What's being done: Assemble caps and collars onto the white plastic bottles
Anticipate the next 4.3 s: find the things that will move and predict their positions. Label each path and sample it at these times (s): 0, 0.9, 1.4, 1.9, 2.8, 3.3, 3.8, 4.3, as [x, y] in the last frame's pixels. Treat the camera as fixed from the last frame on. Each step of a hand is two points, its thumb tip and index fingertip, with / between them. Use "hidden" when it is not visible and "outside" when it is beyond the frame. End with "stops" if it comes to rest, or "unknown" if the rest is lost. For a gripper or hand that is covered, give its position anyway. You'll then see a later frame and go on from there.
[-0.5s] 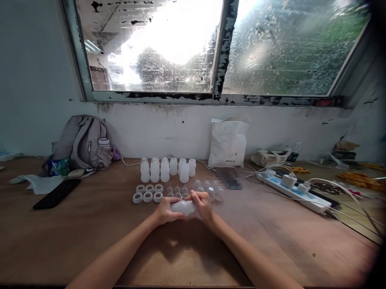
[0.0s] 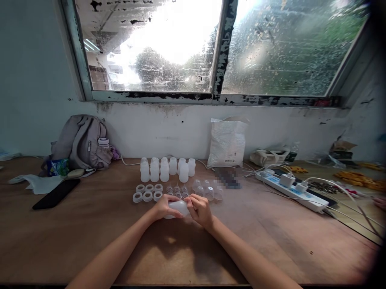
white plastic baby bottle: [179, 210] [182, 210] [183, 207] [175, 186] [174, 171] stops
left hand: [184, 217]/[183, 206] [185, 220]/[185, 199] [186, 217]/[184, 198] [174, 195]/[172, 180] [161, 198]/[161, 190] [160, 200]/[161, 191] [161, 203]/[161, 193] [161, 193]/[160, 184]
right hand: [187, 200]/[184, 206] [186, 194]/[186, 204] [191, 189]/[188, 198] [179, 181]/[183, 173] [173, 164]/[175, 159] [173, 164]/[175, 159] [174, 189]/[171, 189] [171, 203]/[167, 197]

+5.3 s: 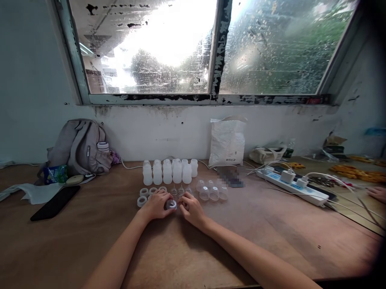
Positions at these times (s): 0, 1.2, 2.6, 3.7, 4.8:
white screw collar ring: [171, 205] [175, 198] [179, 199] stops
left hand: [175, 211]/[173, 201] [174, 191]/[174, 194] [176, 202]/[179, 196] [178, 199]/[180, 200] [179, 202]/[179, 199]
right hand: [182, 205]/[178, 206] [180, 199]/[177, 196] [183, 202]/[180, 196] [183, 199]/[183, 202] [183, 203]/[182, 201]

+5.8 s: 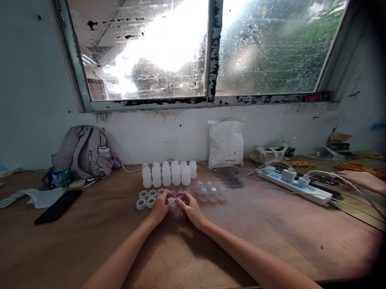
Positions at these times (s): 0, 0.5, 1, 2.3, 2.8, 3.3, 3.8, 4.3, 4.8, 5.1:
white plastic baby bottle: [186, 176] [186, 176] [186, 176] [178, 204] [176, 207] [176, 208] [176, 207] [177, 207] [181, 208] [182, 209]
white screw collar ring: [172, 202] [176, 201] [178, 200] [163, 188] [175, 195] [174, 196] [175, 196] [176, 195] [181, 196] [182, 195]
clear silicone nipple: [174, 203] [177, 202] [179, 197] [163, 186] [175, 192] [175, 192] [175, 191] [177, 191] [182, 191] [182, 191]
left hand: [174, 200]/[174, 198] [174, 194]/[177, 193] [179, 197]/[180, 198] [164, 187]/[165, 184] [176, 196]/[176, 190] [179, 201]/[176, 188] [179, 199]/[176, 189] [179, 200]/[177, 188] [188, 211]/[183, 188] [190, 214]/[186, 196]
right hand: [178, 198]/[178, 196] [181, 194]/[183, 200] [179, 192]/[181, 197] [182, 198]/[183, 185] [174, 216]/[175, 198] [173, 215]/[176, 204] [174, 214]/[176, 204] [178, 215]/[177, 191] [182, 202]/[183, 192] [182, 198]/[182, 190]

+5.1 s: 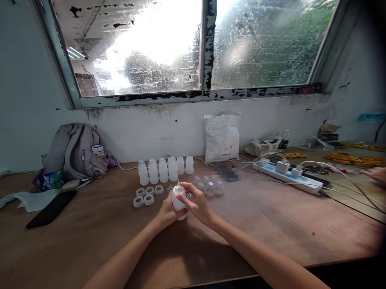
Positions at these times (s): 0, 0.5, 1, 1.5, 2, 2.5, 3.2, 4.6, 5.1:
white plastic baby bottle: [180, 206] [175, 211] [175, 208] [176, 209] [178, 209] [179, 209] [184, 215] [171, 191] [168, 191]
white screw collar ring: [179, 192] [179, 192] [178, 190] [181, 191] [184, 192] [184, 192] [185, 193] [174, 181] [171, 182]
clear silicone nipple: [179, 188] [180, 186] [179, 184] [183, 186] [186, 188] [186, 188] [185, 186] [176, 178] [173, 178]
left hand: [188, 210]/[183, 192] [182, 210]/[183, 206] [182, 207]/[181, 203] [184, 210]/[183, 202] [186, 214]/[186, 201] [187, 214]/[187, 200] [190, 212]/[195, 210] [176, 197]/[172, 188] [172, 195]/[168, 187]
right hand: [179, 195]/[179, 186] [185, 189]/[177, 186] [183, 190]/[178, 188] [181, 193]/[178, 191] [184, 194]/[181, 189] [184, 199]/[180, 192] [182, 195]/[175, 194] [169, 181]/[171, 176] [169, 180]/[171, 177]

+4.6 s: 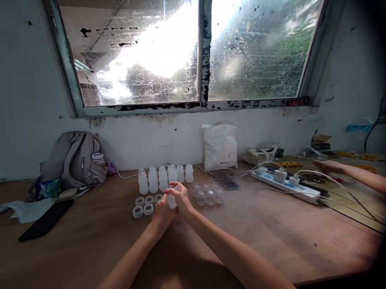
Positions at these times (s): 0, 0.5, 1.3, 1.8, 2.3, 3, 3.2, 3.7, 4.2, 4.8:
white plastic baby bottle: [171, 201] [168, 201] [176, 212] [179, 209] [177, 206] [180, 213] [182, 217] [186, 220] [182, 209] [184, 177]
white screw collar ring: [174, 190] [170, 191] [179, 196] [187, 202] [187, 200] [191, 208] [192, 214] [195, 215] [189, 203] [186, 168]
clear silicone nipple: [176, 187] [172, 187] [179, 190] [190, 197] [190, 198] hidden hidden hidden hidden hidden
clear dome bottle cap: [200, 199] [200, 199] [201, 201] [199, 190] [192, 198] [196, 207] [197, 213] [199, 214] [193, 200] [187, 165]
left hand: [176, 207]/[172, 197] [172, 205]/[167, 196] [184, 211]/[179, 202] [186, 215]/[181, 207] [182, 212]/[180, 203] [185, 221]/[183, 208] [187, 224]/[185, 213] [191, 228]/[189, 214] [186, 217]/[181, 201] [160, 194]/[160, 193]
right hand: [169, 190]/[171, 185] [169, 189]/[171, 185] [198, 197]/[198, 194] [203, 182]/[202, 185] [193, 193]/[190, 191] [192, 197]/[204, 209] [191, 201]/[199, 212] [196, 200]/[199, 213] [191, 195]/[190, 201] [184, 171]/[187, 164]

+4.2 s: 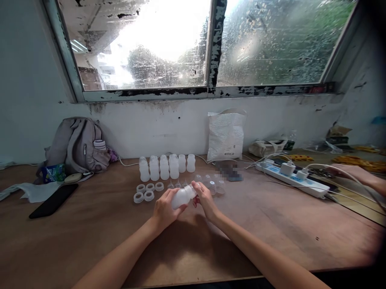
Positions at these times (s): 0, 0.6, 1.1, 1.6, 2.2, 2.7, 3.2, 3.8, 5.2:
white plastic baby bottle: [182, 197] [186, 166] stops
white screw collar ring: [189, 192] [189, 157] [183, 159] stops
white screw collar ring: [149, 195] [149, 195] [149, 196] [149, 197] [177, 193] [183, 189] [185, 191] [182, 191] [183, 195]
clear silicone nipple: [187, 191] [187, 191] [187, 191] [187, 191] [187, 190] [185, 193] [183, 192] [180, 192] [183, 199]
clear dome bottle cap: [194, 189] [190, 154] [183, 156] stops
left hand: [186, 205]/[182, 190] [160, 181]/[161, 181] [167, 187]/[171, 184] [154, 197]/[149, 191] [180, 199]/[180, 189] [186, 194]/[182, 185] [182, 189]/[182, 186] [180, 189]/[180, 191] [182, 195]/[183, 195]
right hand: [193, 184]/[191, 190] [186, 161]/[190, 154] [183, 165]/[186, 156] [186, 192]/[190, 191] [190, 192]/[185, 187] [190, 199]/[185, 185] [192, 199]/[186, 184] [188, 192]/[185, 186] [186, 194]/[185, 194]

